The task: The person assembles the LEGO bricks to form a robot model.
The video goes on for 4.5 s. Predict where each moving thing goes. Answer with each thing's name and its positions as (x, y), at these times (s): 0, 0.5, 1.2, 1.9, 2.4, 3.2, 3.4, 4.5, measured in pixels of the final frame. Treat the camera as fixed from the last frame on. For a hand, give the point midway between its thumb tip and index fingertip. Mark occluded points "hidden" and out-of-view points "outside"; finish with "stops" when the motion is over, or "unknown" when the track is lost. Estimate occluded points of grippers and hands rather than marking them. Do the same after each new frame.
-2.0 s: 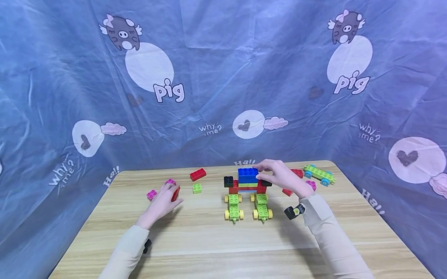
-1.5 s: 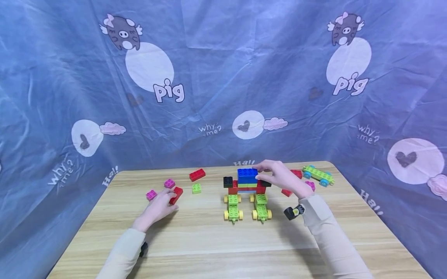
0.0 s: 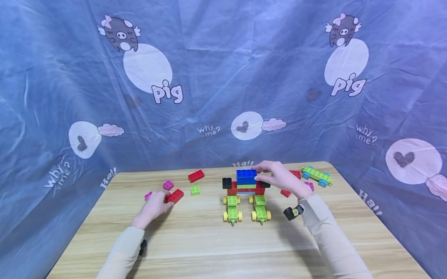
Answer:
red 2x4 brick: (175, 197) (173, 196) (184, 185) (209, 172) (226, 168) (236, 169) stops
left hand: (174, 201) (171, 196) (181, 186) (207, 174) (223, 169) (235, 171) (236, 170) (238, 172)

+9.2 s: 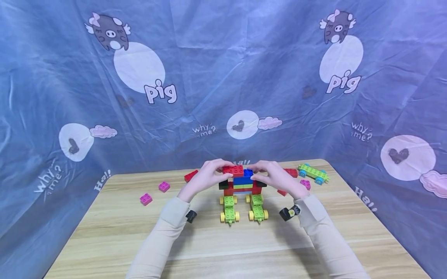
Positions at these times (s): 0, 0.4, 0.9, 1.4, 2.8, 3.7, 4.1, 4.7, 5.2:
red 2x4 brick: (291, 172) (291, 172) (291, 172) hidden (280, 175) (279, 175) (279, 171) (278, 168) (274, 167)
right hand: (254, 174) (254, 174) (254, 174) (261, 170) (285, 174) (285, 176) (286, 172) (285, 170) (281, 168)

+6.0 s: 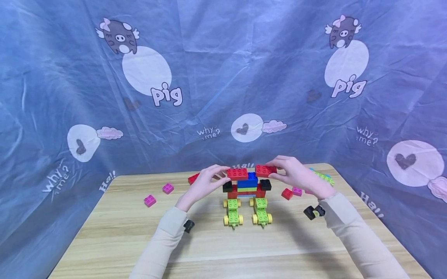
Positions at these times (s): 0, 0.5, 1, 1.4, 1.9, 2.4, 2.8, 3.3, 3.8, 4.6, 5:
red 2x4 brick: (266, 170) (259, 171) (258, 172) stops
right hand: (272, 173) (265, 173) (262, 174) stops

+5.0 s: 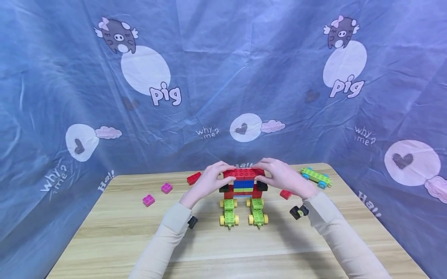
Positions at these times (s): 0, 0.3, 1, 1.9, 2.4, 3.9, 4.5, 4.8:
red 2x4 brick: (194, 178) (194, 178) (194, 178) (195, 177) (192, 179) (194, 168) (207, 163) (218, 163)
left hand: (240, 175) (237, 174) (208, 169) (196, 180) (194, 181) (195, 170) (205, 166) (216, 165)

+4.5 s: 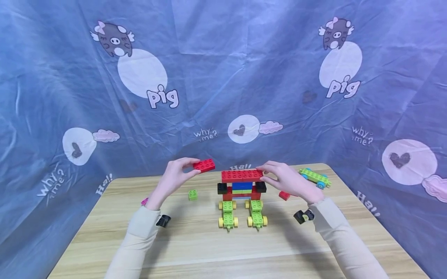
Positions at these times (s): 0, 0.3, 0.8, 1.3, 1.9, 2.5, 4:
red 2x4 brick: (204, 165) (214, 165) (232, 166) (240, 168) stops
left hand: (203, 167) (214, 167) (231, 168) (239, 169) stops
right hand: (263, 175) (263, 175) (263, 176) (264, 176) (264, 175) (261, 174) (255, 172)

